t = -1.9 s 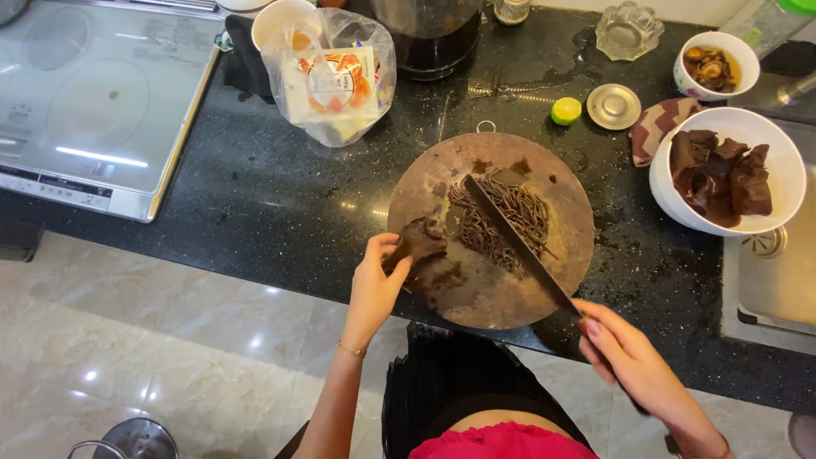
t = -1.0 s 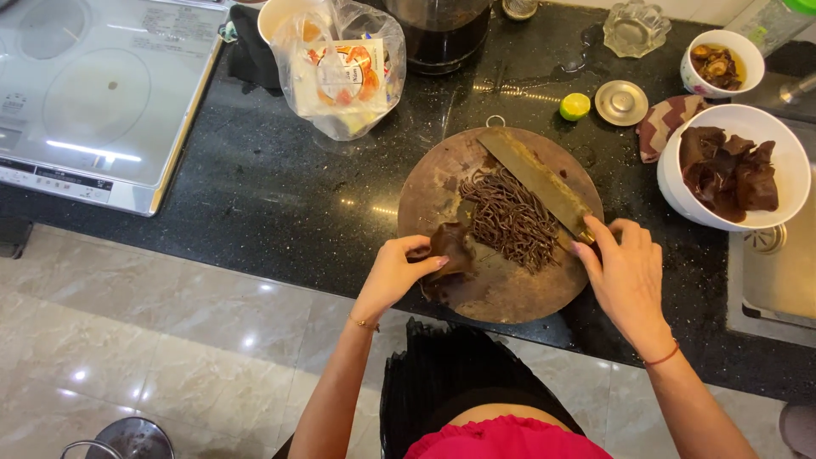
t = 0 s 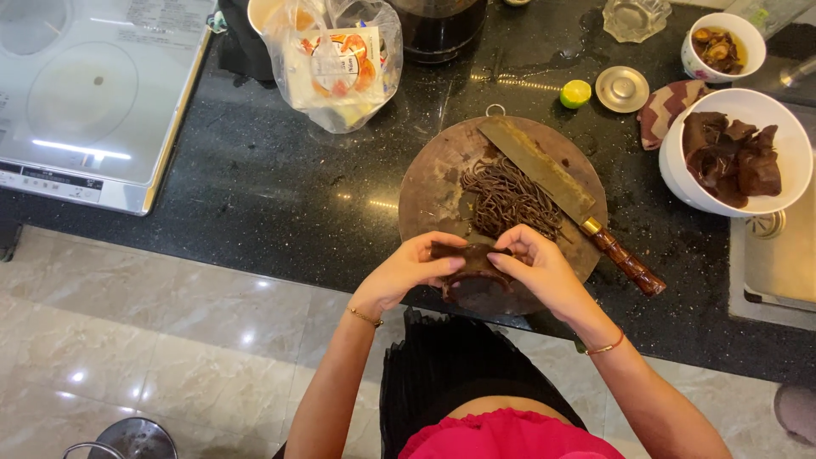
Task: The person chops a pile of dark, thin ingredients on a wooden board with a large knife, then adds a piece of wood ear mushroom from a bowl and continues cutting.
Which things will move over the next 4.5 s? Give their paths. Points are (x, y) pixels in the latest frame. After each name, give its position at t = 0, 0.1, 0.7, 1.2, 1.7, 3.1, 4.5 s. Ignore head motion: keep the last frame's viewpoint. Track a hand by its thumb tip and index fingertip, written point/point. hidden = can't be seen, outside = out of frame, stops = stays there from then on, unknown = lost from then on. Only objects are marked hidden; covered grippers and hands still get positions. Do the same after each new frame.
large knife with wooden handle: (569, 198) (569, 198) (569, 198) (569, 198) (569, 198) (569, 198) (517, 306)
piece of dark wood ear mushroom: (472, 268) (471, 266) (471, 274) (475, 276) (479, 276) (465, 271) (424, 257)
left hand: (456, 261)/(465, 247) (453, 259)/(461, 250) (468, 252)/(471, 260) (474, 255)/(476, 261) (477, 257)/(482, 262) (453, 251)/(450, 237) (461, 283)/(456, 277)
right hand: (493, 257)/(497, 251) (495, 257)/(499, 256) (486, 265)/(483, 263) (493, 259)/(489, 259) (505, 245)/(498, 257) (484, 275)/(482, 263) (568, 363)/(554, 323)

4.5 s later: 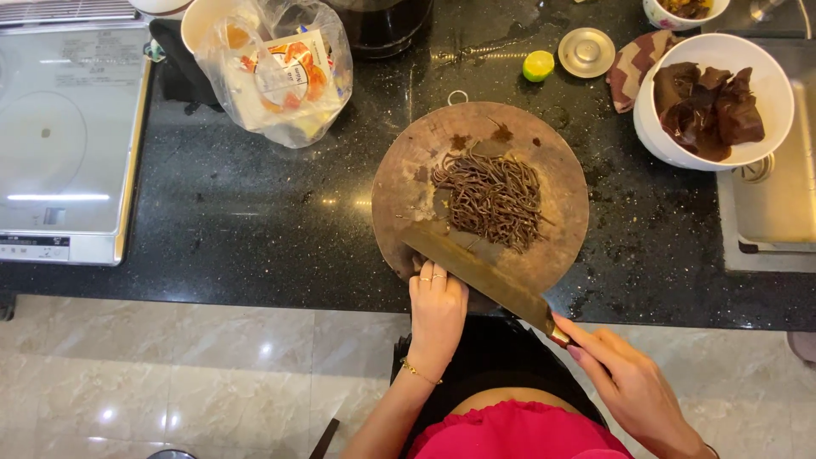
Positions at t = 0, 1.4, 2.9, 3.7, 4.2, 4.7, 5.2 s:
large knife with wooden handle: (520, 302) (537, 313) (523, 295) (538, 309) (509, 289) (518, 282) (532, 307)
left hand: (461, 284)/(455, 278) (457, 280)/(449, 273) (458, 280)/(451, 269) (456, 281)/(448, 269) (456, 280)/(449, 269) (456, 275)/(446, 256) (455, 277)/(446, 263)
right hand: (581, 351)/(561, 312) (596, 360)/(578, 319) (572, 324)/(554, 291) (592, 350)/(575, 308) (555, 324)/(539, 287) (571, 311)/(552, 282) (579, 338)/(564, 303)

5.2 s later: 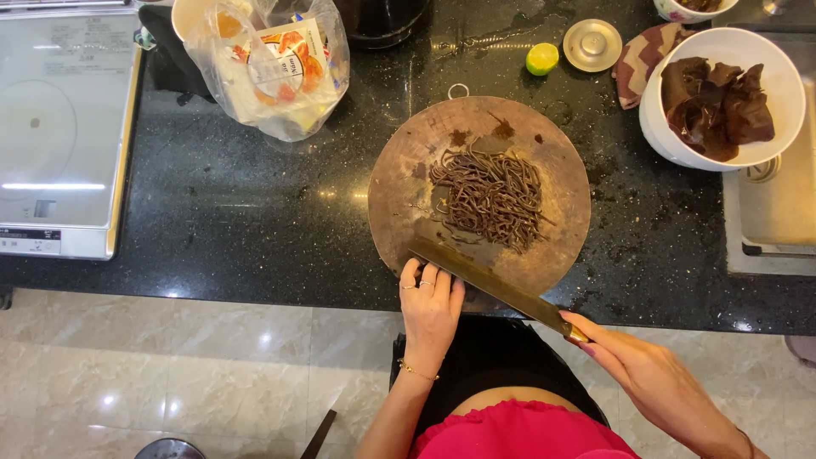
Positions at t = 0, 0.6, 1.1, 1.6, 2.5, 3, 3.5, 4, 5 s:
large knife with wooden handle: (535, 310) (509, 278) (537, 315) (498, 287) (544, 323) (536, 317) (489, 284) (530, 307) (527, 311)
right hand: (584, 342)/(569, 306) (561, 304)/(539, 277) (589, 357)/(573, 312) (544, 316)/(528, 282) (596, 366)/(580, 322) (586, 360)/(572, 319) (532, 314)/(519, 281) (588, 341)/(570, 308) (575, 345)/(562, 312)

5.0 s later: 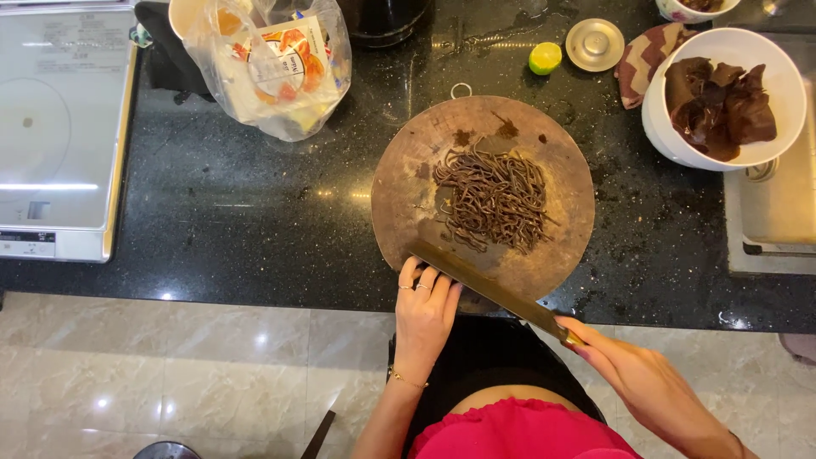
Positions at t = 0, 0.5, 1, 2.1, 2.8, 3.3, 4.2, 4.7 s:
large knife with wooden handle: (533, 314) (515, 294) (542, 318) (524, 290) (544, 317) (541, 320) (545, 327) (547, 329)
piece of dark wood ear mushroom: (434, 266) (434, 266) hidden (437, 266) (429, 267) (423, 268) (419, 277) (423, 277)
left hand: (457, 283)/(451, 271) (455, 282)/(451, 268) (453, 282)/(449, 269) (457, 281)/(447, 265) (452, 285)/(446, 273) (449, 286)/(435, 273) (427, 277)/(420, 255) (424, 275)/(426, 260)
right hand: (583, 347)/(569, 314) (567, 322)/(544, 294) (596, 359)/(577, 319) (580, 318)/(557, 298) (600, 350)/(584, 321) (594, 349)/(579, 323) (603, 358)/(582, 336) (606, 361)/(589, 346)

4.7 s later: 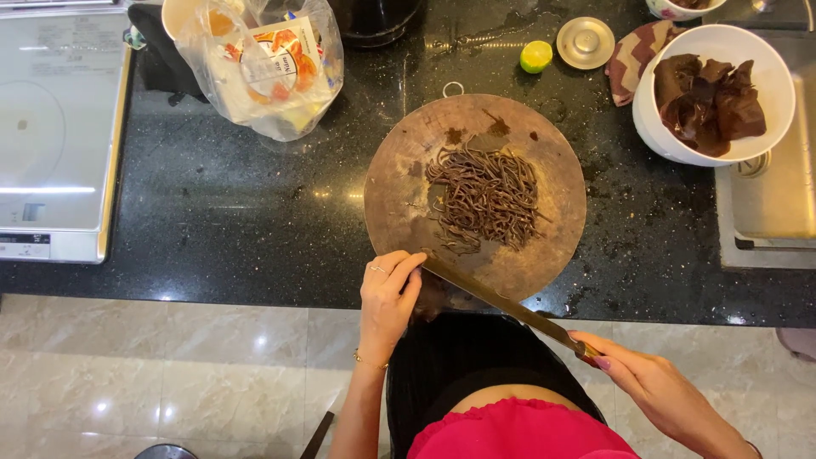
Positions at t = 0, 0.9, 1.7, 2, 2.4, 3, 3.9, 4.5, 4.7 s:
large knife with wooden handle: (541, 324) (536, 336) (525, 337) (523, 341) (488, 309) (503, 325) (523, 336) (465, 292) (479, 286)
left hand: (417, 271)/(419, 256) (440, 287)/(435, 272) stops
right hand: (599, 354)/(583, 340) (582, 377)/(568, 337) (569, 383)/(558, 345) (567, 384)/(558, 347) (527, 349)/(517, 312) (549, 367)/(537, 331) (568, 380)/(559, 346) (513, 331)/(496, 296) (525, 320)/(510, 298)

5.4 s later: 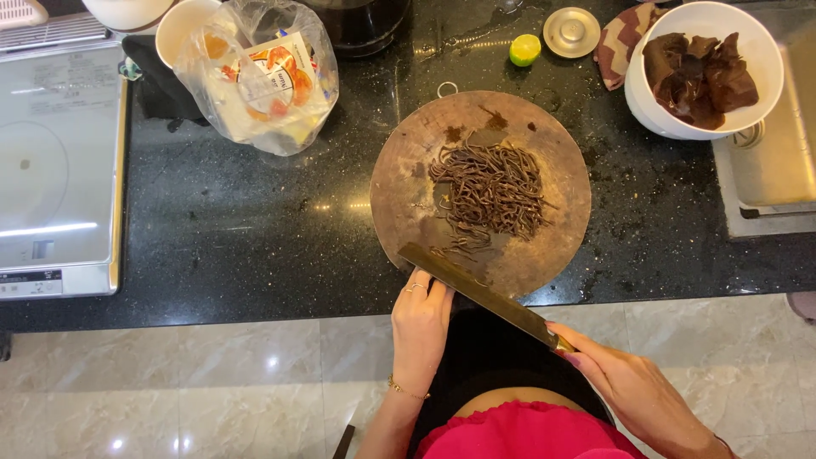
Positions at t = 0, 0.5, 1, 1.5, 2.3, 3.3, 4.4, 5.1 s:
large knife with wooden handle: (520, 317) (483, 293) (502, 299) (509, 312) (493, 284) (491, 301) (511, 315) (497, 275)
right hand: (570, 356)/(554, 317) (528, 326)/(513, 292) (553, 330)/(535, 295) (558, 348)/(541, 310) (548, 317)/(528, 290) (538, 332)/(520, 301) (559, 349)/(543, 314) (544, 297)/(525, 288)

